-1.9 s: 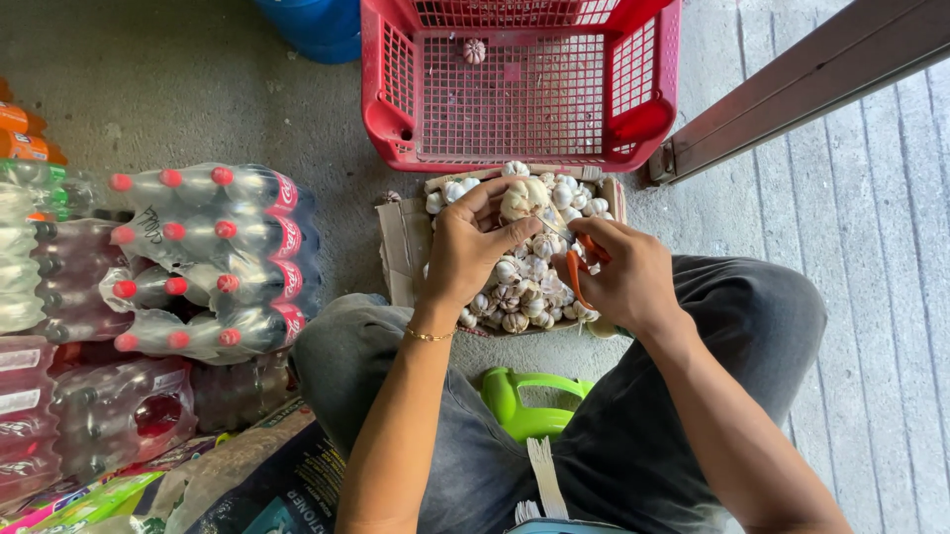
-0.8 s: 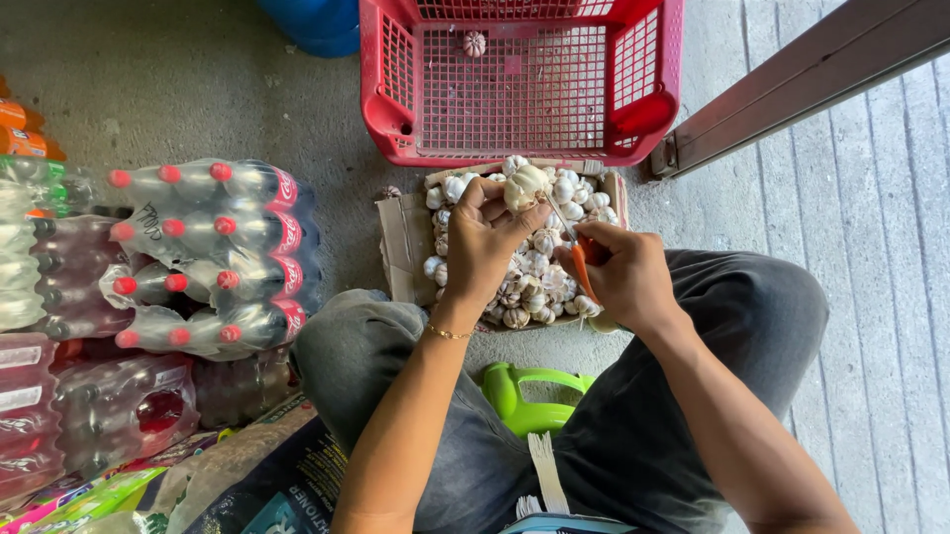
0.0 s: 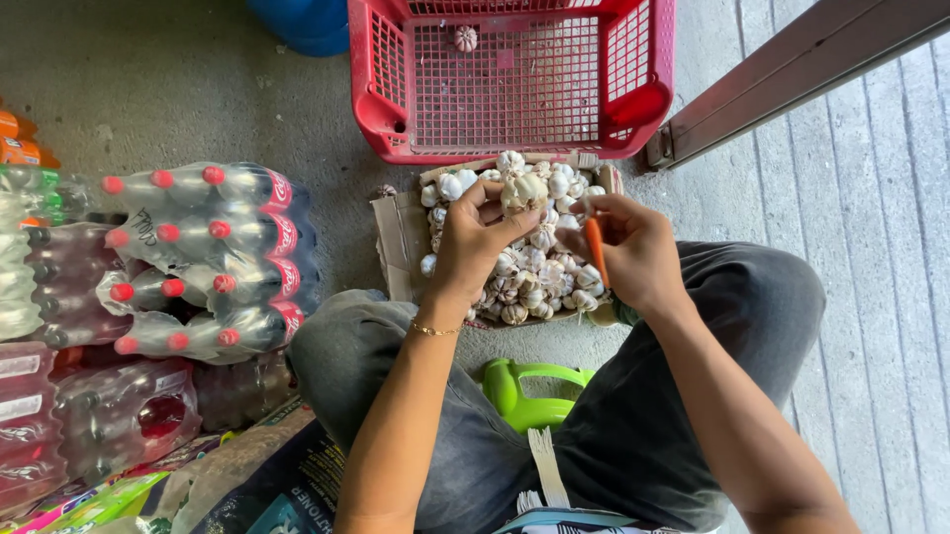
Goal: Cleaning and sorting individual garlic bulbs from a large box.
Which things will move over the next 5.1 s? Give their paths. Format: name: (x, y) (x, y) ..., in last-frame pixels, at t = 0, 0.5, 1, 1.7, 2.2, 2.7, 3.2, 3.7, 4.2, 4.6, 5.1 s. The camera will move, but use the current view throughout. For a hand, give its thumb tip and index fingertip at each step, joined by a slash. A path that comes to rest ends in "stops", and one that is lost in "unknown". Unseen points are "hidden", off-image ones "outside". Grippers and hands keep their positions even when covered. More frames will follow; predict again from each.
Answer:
large cream-colored garlic bulb: (522, 193) (514, 194) (519, 205) (514, 207) (511, 211) (513, 199) (516, 200) (525, 203) stops
orange-handled scissors: (591, 224) (570, 243) (573, 246) (569, 245) (572, 246) (572, 239) (573, 248) (573, 256) (570, 244) (573, 250) (574, 252)
left hand: (533, 216)/(524, 197) (518, 209)/(520, 179) (518, 218)/(532, 188) (517, 222)/(526, 178) (516, 226)/(520, 190) (529, 217)/(512, 171) (527, 212)/(526, 191) (517, 212)/(529, 208) (543, 223)/(530, 204) (532, 224)/(532, 199) (540, 226)/(532, 185)
right hand: (565, 232)/(578, 210) (557, 250)/(576, 220) (560, 260)/(578, 250) (561, 257)/(574, 231) (570, 259)/(580, 244) (564, 250)/(574, 229) (557, 261)/(566, 252) (569, 277)/(563, 290) (554, 250)/(574, 234) (554, 269)/(572, 264) (559, 268)/(579, 243)

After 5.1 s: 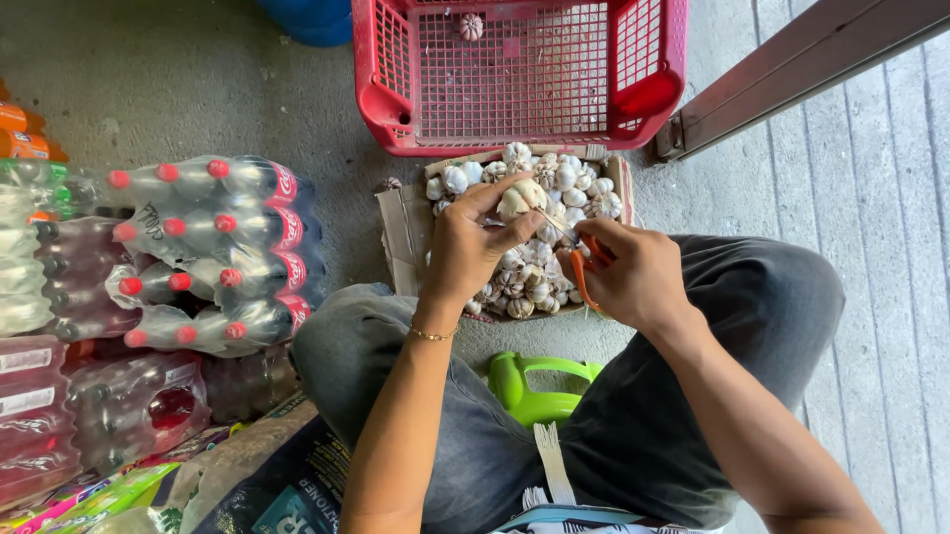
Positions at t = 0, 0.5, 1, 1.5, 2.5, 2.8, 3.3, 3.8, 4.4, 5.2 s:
large cream-colored garlic bulb: (521, 200) (519, 201) (546, 218) (533, 211) (529, 198) (542, 219) (516, 195) (519, 195) (538, 209) (511, 203)
orange-handled scissors: (574, 243) (584, 244) (600, 224) (610, 218) (604, 223) (612, 208) (562, 240) (566, 239) (606, 208) (571, 226)
left hand: (538, 218)/(530, 175) (533, 217)/(532, 179) (567, 245)/(553, 191) (542, 229)/(545, 195) (526, 211)/(527, 181) (539, 231)/(540, 206) (514, 203)/(513, 188) (518, 204)/(514, 190) (538, 225)/(528, 199) (514, 212)/(519, 179)
right hand: (560, 261)/(580, 234) (567, 258)/(581, 244) (569, 229)/(586, 200) (585, 223)/(599, 200) (561, 249)/(573, 221) (571, 224)/(590, 199) (542, 258)/(567, 223) (544, 255)/(570, 222) (565, 231)/(581, 198) (552, 245)/(576, 216)

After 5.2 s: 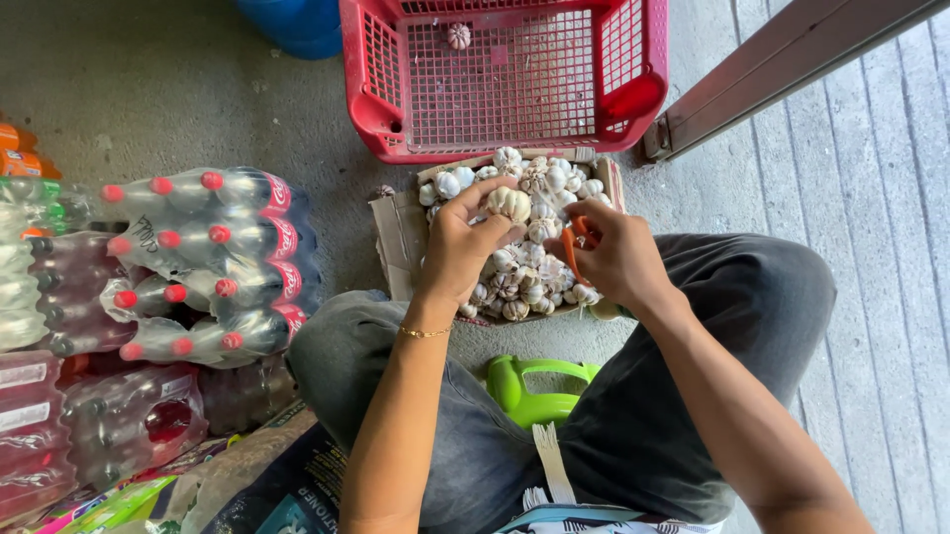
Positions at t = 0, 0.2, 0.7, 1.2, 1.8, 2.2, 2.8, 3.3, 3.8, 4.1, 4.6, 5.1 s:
large cream-colored garlic bulb: (508, 206) (508, 205) (502, 204) (501, 207) (507, 205) (508, 205) (519, 212) (535, 223) (512, 206) (513, 212) stops
orange-handled scissors: (567, 228) (556, 242) (560, 244) (563, 249) (560, 245) (568, 244) (575, 243) (588, 221) (567, 243) stops
left hand: (510, 216)/(516, 183) (509, 221)/(515, 174) (511, 215)/(511, 186) (501, 218)/(513, 183) (501, 211)/(513, 185) (499, 212)/(515, 190) (515, 222)/(526, 189) (540, 241)/(544, 208) (513, 215)/(515, 193) (517, 219)/(521, 192) (522, 230)/(522, 199) (517, 230)/(523, 198)
right hand: (548, 248)/(572, 219) (536, 261)/(554, 223) (548, 258)/(559, 225) (558, 260)/(562, 235) (544, 264)/(559, 231) (552, 258)/(567, 235) (554, 256)/(573, 237) (557, 232)/(574, 200) (551, 259)/(566, 222) stops

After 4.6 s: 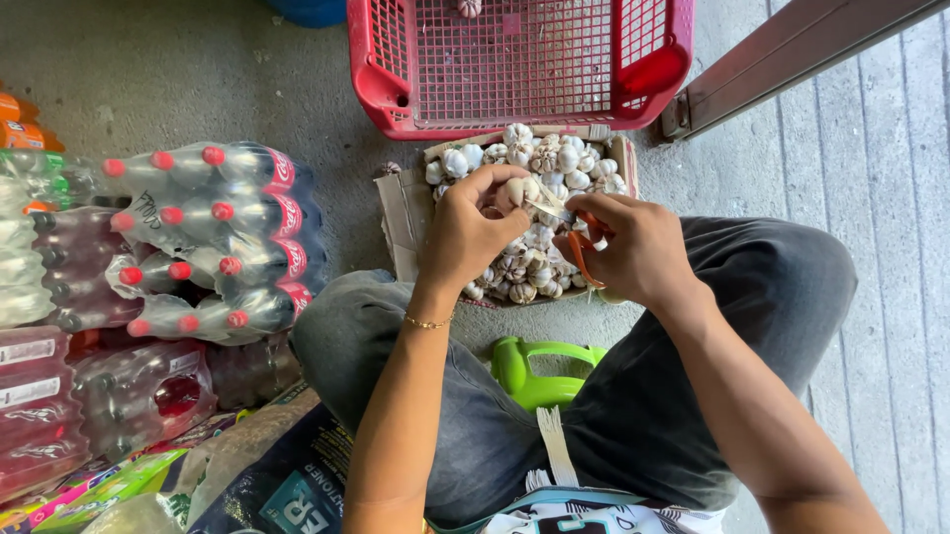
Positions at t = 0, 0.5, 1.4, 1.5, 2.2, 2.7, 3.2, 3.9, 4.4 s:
large cream-colored garlic bulb: (517, 196) (515, 199) (527, 217) (528, 220) (521, 201) (506, 190) (512, 190) (512, 195) (535, 205)
orange-handled scissors: (573, 227) (576, 225) (588, 216) (580, 213) (589, 209) (571, 234) (581, 226) (576, 236) (589, 204)
left hand: (526, 212)/(526, 180) (520, 213)/(527, 179) (536, 234)/(532, 204) (539, 239)/(535, 207) (523, 210)/(533, 184) (506, 194)/(516, 157) (515, 204)/(524, 166) (510, 205)/(531, 162) (539, 220)/(548, 193)
right hand: (561, 243)/(571, 208) (564, 241)/(574, 209) (558, 230)/(574, 188) (555, 235)/(567, 191) (577, 228)/(600, 197) (562, 252)/(571, 227) (568, 242)/(581, 210) (561, 252)/(572, 233) (555, 229)/(579, 174)

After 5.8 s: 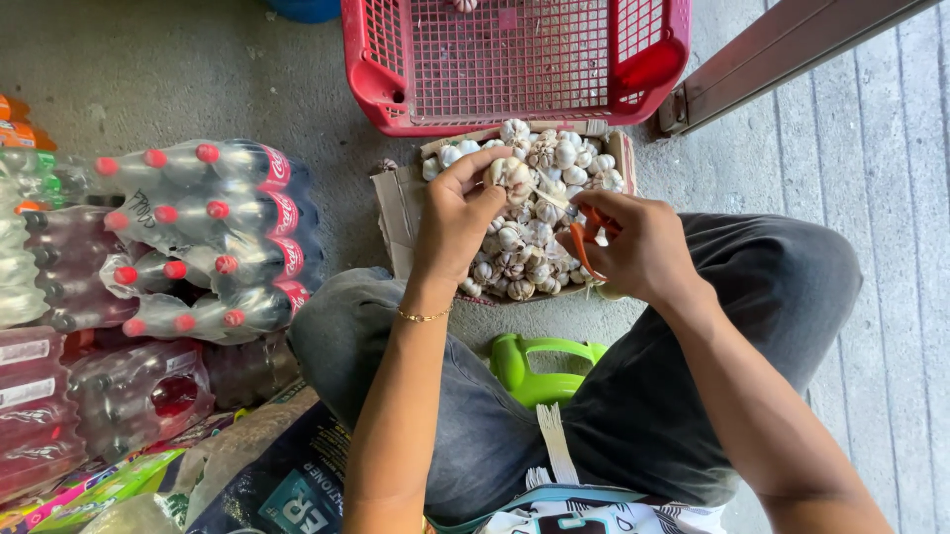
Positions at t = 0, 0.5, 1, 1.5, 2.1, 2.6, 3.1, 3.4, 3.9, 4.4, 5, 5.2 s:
large cream-colored garlic bulb: (509, 179) (512, 186) (520, 196) (516, 190) (546, 202) (524, 189) (513, 187) (511, 182) (513, 184) (512, 181) stops
orange-handled scissors: (574, 218) (578, 220) (580, 220) (579, 220) (598, 198) (599, 201) (573, 216) (571, 216) (576, 213) (571, 215) (589, 213) (578, 215)
left hand: (502, 189)/(512, 153) (502, 191)/(515, 161) (511, 197)/(525, 168) (508, 194)/(520, 164) (550, 219)/(551, 186) (525, 205)/(525, 166) (515, 203)/(516, 160) (519, 197)/(513, 154) (526, 197)/(518, 157) (528, 195)/(516, 148) (535, 202)/(528, 156) (530, 197)/(521, 160)
right hand: (563, 241)/(577, 204) (569, 233)/(580, 207) (572, 232)/(581, 206) (571, 232)/(583, 210) (571, 213)/(589, 177) (579, 212)/(607, 183) (568, 229)/(578, 204) (566, 227)/(576, 205) (575, 221)/(581, 205) (566, 225)/(578, 204) (568, 228)/(586, 203) (570, 229)/(580, 198)

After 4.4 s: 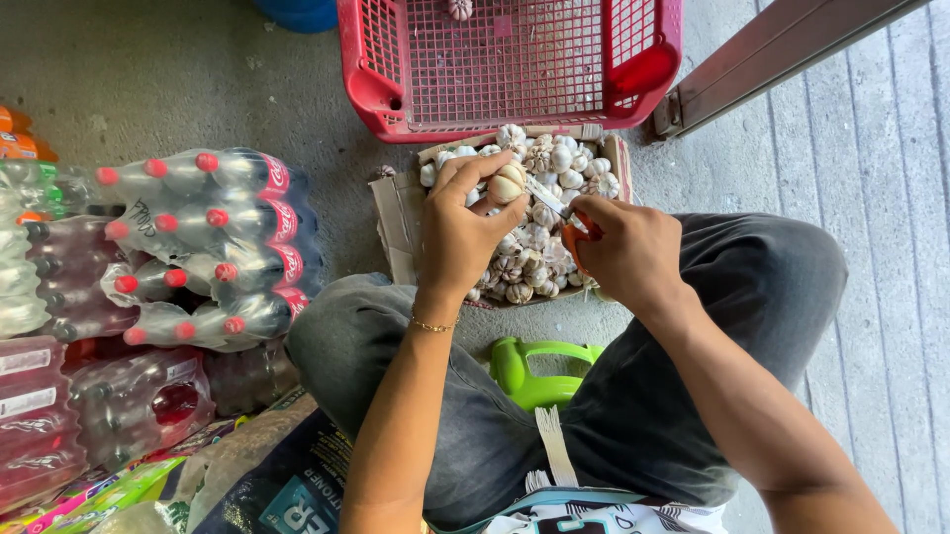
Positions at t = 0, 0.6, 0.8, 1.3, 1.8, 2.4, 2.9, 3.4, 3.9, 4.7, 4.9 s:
large cream-colored garlic bulb: (508, 184) (517, 184) (514, 181) (518, 186) (524, 191) (518, 185) (516, 183) (539, 197) (542, 197) stops
orange-handled scissors: (567, 217) (585, 214) (574, 217) (578, 217) (601, 205) (581, 213) (589, 207) (592, 197) (600, 198) (601, 203) (608, 198)
left hand: (524, 197)/(511, 151) (531, 205)/(523, 159) (526, 200)/(517, 162) (529, 206)/(525, 163) (531, 212)/(528, 171) (517, 197)/(518, 160) (516, 197)/(516, 161) (539, 220)/(537, 182) (545, 221)/(543, 183) stops
right hand: (562, 226)/(573, 206) (564, 230)/(582, 205) (566, 231)/(576, 199) (568, 224)/(581, 202) (564, 221)/(582, 182) (560, 232)/(582, 196) (563, 218)/(586, 192) (564, 209)/(579, 179) (568, 205)/(584, 178) (571, 208)/(593, 180) (581, 199)/(605, 172)

